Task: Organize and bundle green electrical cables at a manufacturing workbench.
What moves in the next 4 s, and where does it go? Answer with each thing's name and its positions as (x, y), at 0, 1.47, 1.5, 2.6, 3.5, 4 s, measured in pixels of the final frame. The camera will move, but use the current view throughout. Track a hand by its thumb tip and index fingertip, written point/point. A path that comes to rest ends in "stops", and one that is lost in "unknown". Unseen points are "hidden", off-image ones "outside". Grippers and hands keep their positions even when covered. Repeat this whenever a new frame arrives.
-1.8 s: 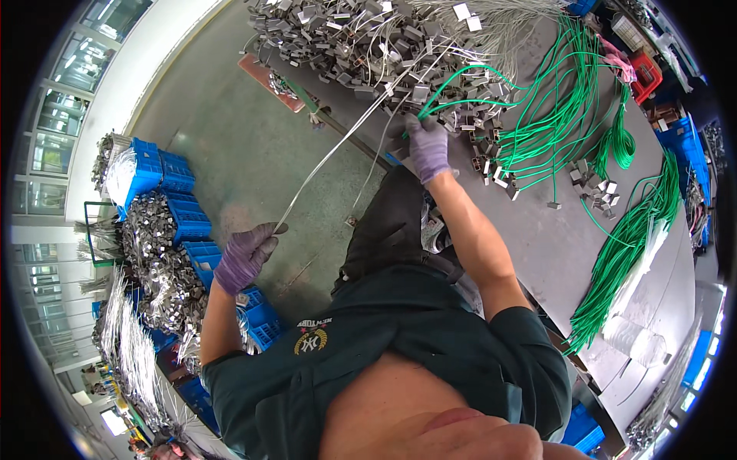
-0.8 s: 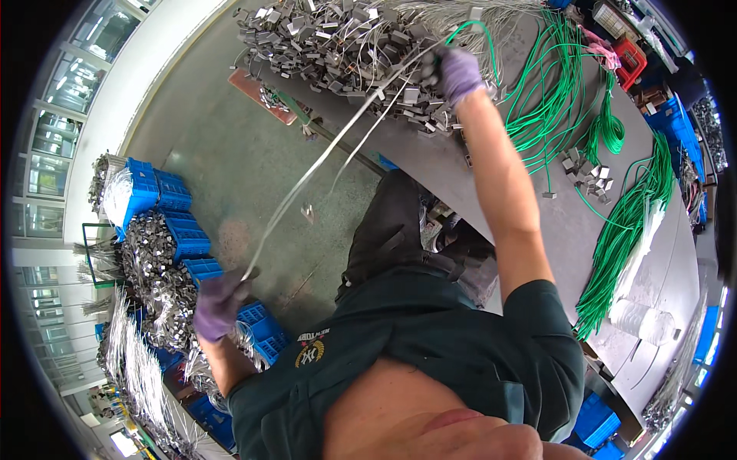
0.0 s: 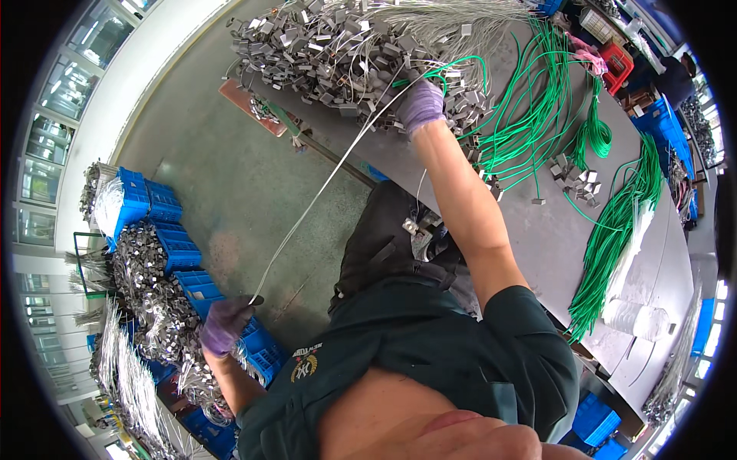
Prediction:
thin silver wire strands: (334, 172) (370, 187) (368, 189) (373, 187) (384, 182) (366, 198)
few green cable sleeves: (470, 59) (459, 73) (455, 75) (449, 98) (493, 81) (447, 102)
left hand: (251, 312)/(256, 301) (312, 290)/(315, 287) (312, 292)/(315, 289) (333, 251)/(334, 252) (332, 251)/(334, 256) (339, 233)/(340, 238)
right hand: (407, 67)/(394, 68) (410, 101)/(398, 108) (409, 105)/(396, 113) (423, 119)/(405, 117) (461, 89)/(446, 93) (401, 150)/(389, 156)

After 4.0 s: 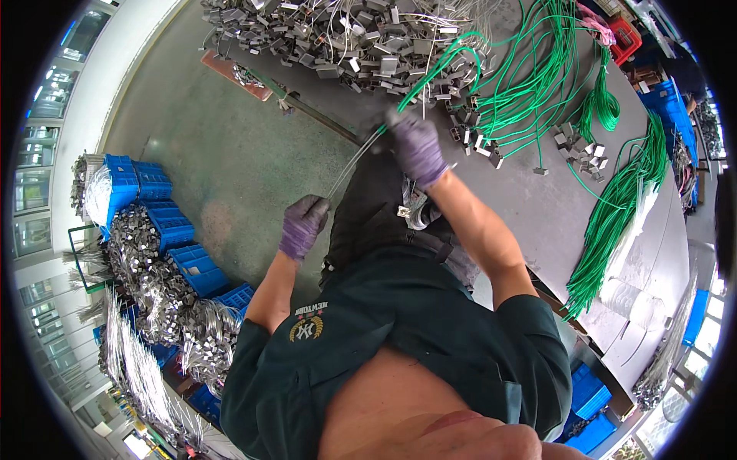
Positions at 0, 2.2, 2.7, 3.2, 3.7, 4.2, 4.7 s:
thin silver wire strands: (355, 163) (392, 126) (433, 127) (443, 148) (457, 143) (475, 155) (460, 146)
few green cable sleeves: (443, 60) (508, 10) (505, 46) (515, 66) (512, 86) (525, 89) (508, 93)
left hand: (326, 203)/(328, 208) (343, 187)/(346, 186) (408, 159)/(409, 160) (431, 171)/(431, 167) (439, 167)/(439, 172) (465, 179)/(467, 179) (451, 167)/(452, 173)
right hand: (391, 113)/(378, 119) (494, 17)/(488, 17) (489, 59)/(485, 64) (492, 79)/(492, 87) (498, 83)/(492, 88) (537, 63)/(530, 68) (495, 104)/(487, 105)

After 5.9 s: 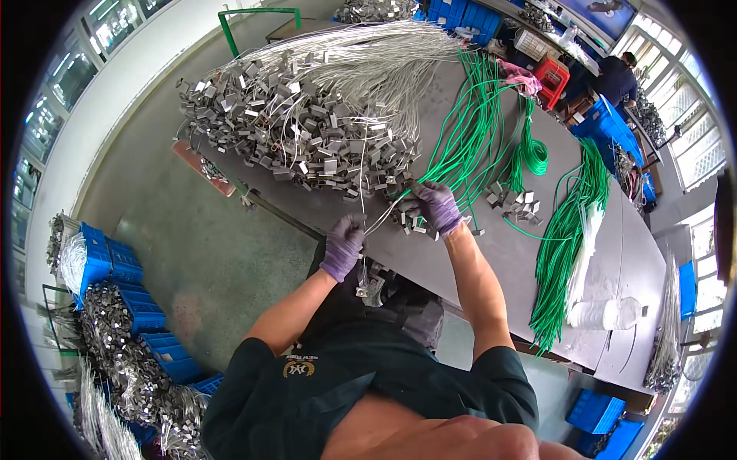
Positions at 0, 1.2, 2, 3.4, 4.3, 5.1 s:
few green cable sleeves: (432, 167) (425, 174) (423, 188) (434, 159) (433, 166) hidden
bundle of green cables with metal ends: (472, 129) (472, 129) (472, 129) (472, 129) (472, 129) (469, 153)
left hand: (359, 232)/(364, 221) (378, 215)/(374, 199) (390, 202)/(391, 188) (426, 202)/(416, 198) (429, 194)/(417, 185) (451, 174)/(426, 166)
right hand: (415, 184)/(410, 186) (410, 196)/(411, 201) (403, 210)/(405, 217) (430, 181)/(426, 185) (424, 192)/(424, 194) (460, 199)/(457, 199)

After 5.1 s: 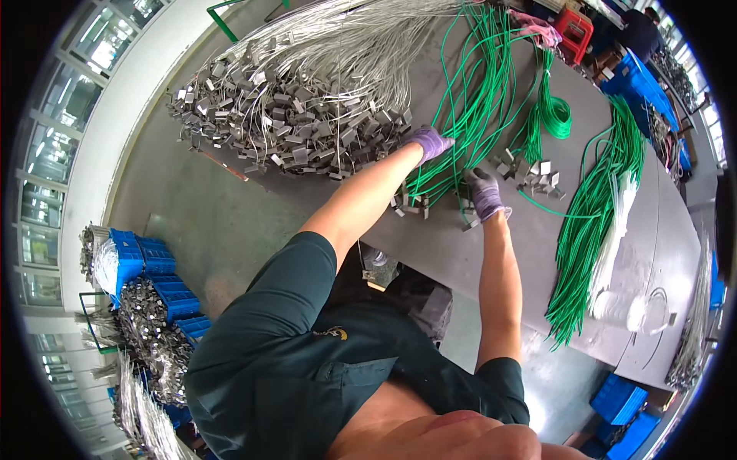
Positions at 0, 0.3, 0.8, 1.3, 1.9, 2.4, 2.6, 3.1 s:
bundle of green cables with metal ends: (472, 115) (472, 109) (448, 122) (451, 142) (448, 124) (352, 168) (314, 183) (251, 227)
left hand: (453, 140)/(426, 133) (462, 152)/(448, 150) (445, 168)/(436, 155) (448, 163)/(440, 162) (452, 143)/(446, 145) (337, 222)/(350, 200) (311, 242)/(330, 207) (271, 262)/(279, 239)
right hand: (466, 168)/(466, 167) (434, 165)/(433, 162) (436, 168)/(438, 161) (438, 163)/(432, 157) (483, 125)/(473, 127) (484, 71)/(423, 55) (467, 55)/(395, 39) (348, 56)/(328, 53)

